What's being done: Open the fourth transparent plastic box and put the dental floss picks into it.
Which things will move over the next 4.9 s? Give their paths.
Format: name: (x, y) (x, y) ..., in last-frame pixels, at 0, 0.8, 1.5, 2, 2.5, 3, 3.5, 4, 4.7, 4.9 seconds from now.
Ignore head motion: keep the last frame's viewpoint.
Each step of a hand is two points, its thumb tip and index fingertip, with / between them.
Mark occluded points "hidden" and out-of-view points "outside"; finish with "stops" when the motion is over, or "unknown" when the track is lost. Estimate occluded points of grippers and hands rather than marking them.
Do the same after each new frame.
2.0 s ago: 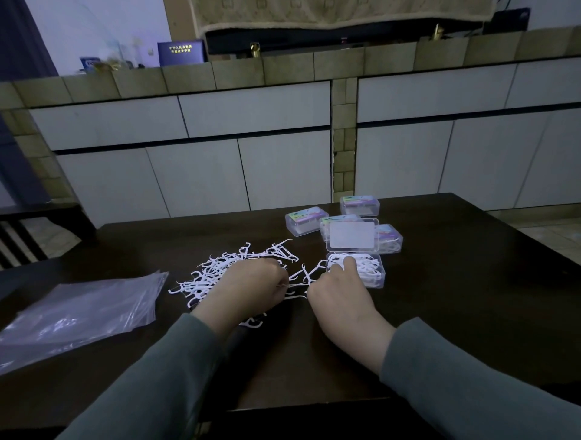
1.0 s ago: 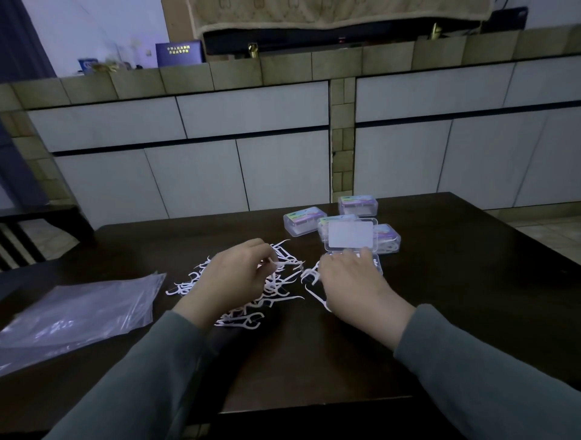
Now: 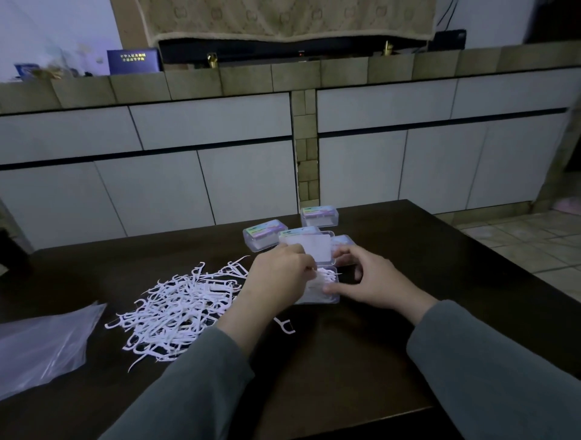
bunch of white floss picks: (320, 273) (314, 275) (308, 277) hidden hidden hidden hidden hidden hidden hidden
left hand: (317, 263)/(320, 253) (319, 271)/(322, 261) (307, 278)/(308, 271) (279, 271)/(284, 271) (286, 274)/(287, 266) (293, 282)/(288, 279) (306, 261)/(284, 217) (330, 292)/(325, 277) (314, 288)/(317, 272) (313, 283)/(318, 264)
right hand: (318, 288)/(328, 254) (320, 300)/(325, 258) (319, 299)/(326, 258) (319, 299)/(327, 257) (318, 298)/(326, 256) (319, 299)/(325, 256) (321, 300)/(329, 248) (322, 300)/(326, 263) (321, 295)/(330, 258) (323, 291)/(333, 257)

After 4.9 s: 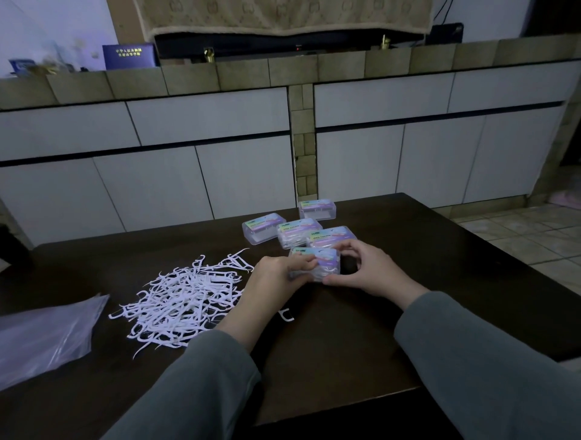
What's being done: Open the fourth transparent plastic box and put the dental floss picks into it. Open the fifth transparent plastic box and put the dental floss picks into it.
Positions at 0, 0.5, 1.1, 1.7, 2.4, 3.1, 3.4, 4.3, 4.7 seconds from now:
clear plastic floss box: (316, 263) (323, 261) (385, 252) stops
clear plastic floss box: (263, 228) (263, 228) (261, 222) (255, 231) (274, 242) (275, 247) (273, 239) (268, 239) (268, 239)
clear plastic floss box: (299, 232) (299, 232) (299, 223) (316, 218) stops
left hand: (312, 273)/(316, 255) (278, 235)/(286, 224) (259, 231)/(255, 216) (247, 239)/(245, 232) (280, 252)/(269, 230) (287, 231)/(269, 243) (261, 213)/(257, 223) (219, 245)/(216, 239) (161, 326)/(168, 288)
right hand: (320, 280)/(331, 248) (306, 255)/(326, 221) (265, 232)/(280, 222) (264, 242)/(268, 221) (279, 253)/(280, 223) (285, 260)/(291, 229) (286, 259)/(292, 231) (244, 238)/(248, 227) (192, 278)/(201, 261)

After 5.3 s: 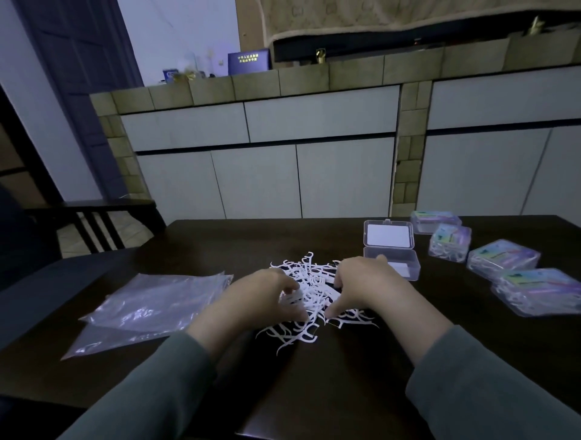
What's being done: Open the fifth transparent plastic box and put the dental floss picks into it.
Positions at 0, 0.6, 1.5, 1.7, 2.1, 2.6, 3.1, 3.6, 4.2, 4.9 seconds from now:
clear plastic floss box: (391, 251) (391, 251) (391, 251) (391, 251) (391, 251) (391, 251) (391, 251) (404, 252) (399, 254) (397, 254)
bunch of white floss picks: hidden (308, 273) (310, 237) (316, 229) (345, 220) (370, 210) (377, 216) (401, 259) (394, 270) (394, 270)
bunch of white floss picks: hidden (340, 282) (357, 241) (362, 222) (391, 205) (393, 243) (398, 266) hidden hidden hidden
left hand: (309, 310)/(303, 283) (307, 274)/(305, 275) (303, 238)/(305, 243) (311, 231)/(315, 231) (340, 223)/(344, 224) (367, 214)/(372, 219) (370, 220)/(374, 223) (397, 252)/(397, 243) (388, 249)/(390, 248) (383, 241)/(383, 261)
right hand: (321, 308)/(338, 287) (340, 286)/(349, 271) (357, 247)/(363, 243) (364, 230)/(365, 226) (391, 213)/(392, 207) (394, 246)/(396, 238) (402, 253)/(409, 233) (405, 280)/(408, 240) stops

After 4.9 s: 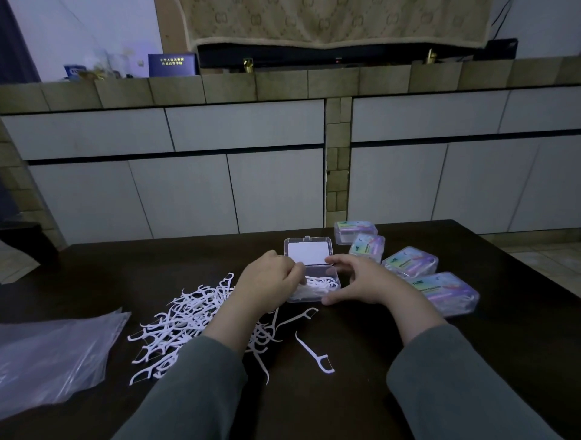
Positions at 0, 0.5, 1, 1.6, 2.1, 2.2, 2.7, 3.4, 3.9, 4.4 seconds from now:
bunch of white floss picks: hidden hidden hidden hidden hidden (202, 320) (218, 303) (230, 280) (242, 264) (303, 269)
bunch of white floss picks: hidden hidden hidden hidden hidden (259, 306) (265, 292) (273, 268) (287, 248) (323, 228)
left hand: (300, 258)/(303, 278) (283, 259)/(275, 276) (176, 364)/(183, 322) (183, 366)/(195, 325) (200, 344)/(206, 323) (202, 343)/(205, 321) (218, 318)/(212, 314) (230, 290)/(223, 286) (238, 269)/(235, 269) (300, 258)/(297, 254)
right hand: (321, 298)/(325, 255) (312, 288)/(321, 241) (239, 299)/(247, 279) (244, 304)/(254, 288) (260, 301)/(266, 295) (261, 302)/(265, 297) (264, 290)/(269, 288) (263, 270)/(267, 272) (282, 247)/(282, 248) (319, 231)/(319, 231)

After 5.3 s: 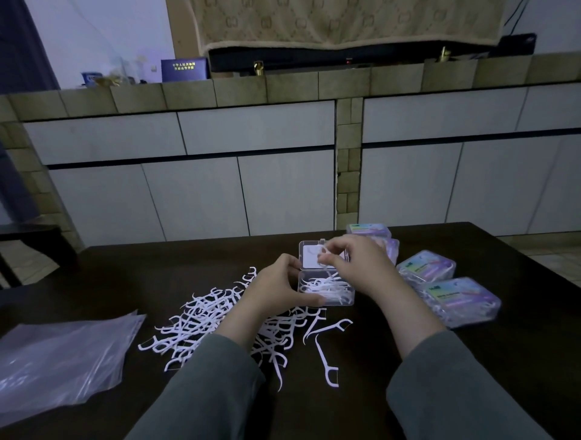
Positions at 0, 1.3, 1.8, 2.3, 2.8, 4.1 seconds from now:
bunch of white floss picks: (324, 253) (321, 274) (309, 283) (300, 277) (314, 277) hidden
left hand: (325, 300)/(305, 266) (324, 302)/(303, 268) (322, 302)/(302, 268) (321, 303)/(294, 270) (322, 303)/(299, 268) (292, 290)/(282, 274)
right hand: (318, 251)/(318, 250) (329, 265)/(328, 265) (310, 275)/(306, 271) (298, 274)/(303, 275) (311, 272)/(310, 270) (294, 265)/(297, 260)

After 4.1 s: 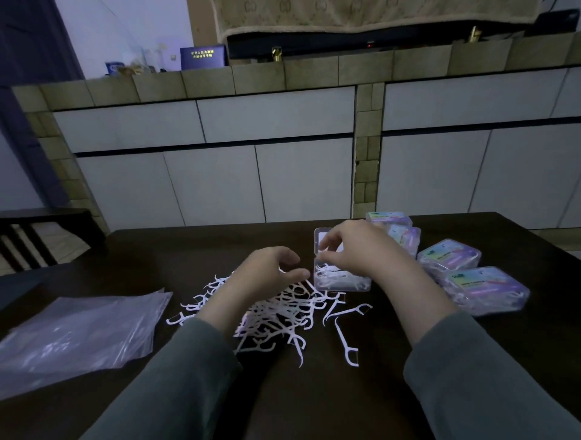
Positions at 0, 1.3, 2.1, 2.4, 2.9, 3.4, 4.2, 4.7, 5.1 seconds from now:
bunch of white floss picks: hidden hidden hidden (253, 286) (247, 279) (253, 265) (303, 237) (335, 265) (341, 270)
bunch of white floss picks: hidden hidden (284, 297) (285, 277) (289, 265) (300, 249) (348, 216) (345, 214) (351, 211)
left hand: (312, 274)/(301, 258) (226, 316)/(237, 300) (249, 302)/(251, 292) (245, 290)/(248, 290) (241, 279)/(243, 282) (250, 269)/(253, 265) (294, 232)/(295, 234) (333, 251)/(332, 245) (348, 273)/(321, 244)
right hand: (314, 249)/(317, 244) (266, 281)/(275, 280) (289, 292)/(290, 287) (286, 284)/(292, 282) (283, 275)/(290, 276) (300, 252)/(303, 261) (351, 220)/(348, 223) (352, 219)/(350, 215) (358, 216)/(357, 211)

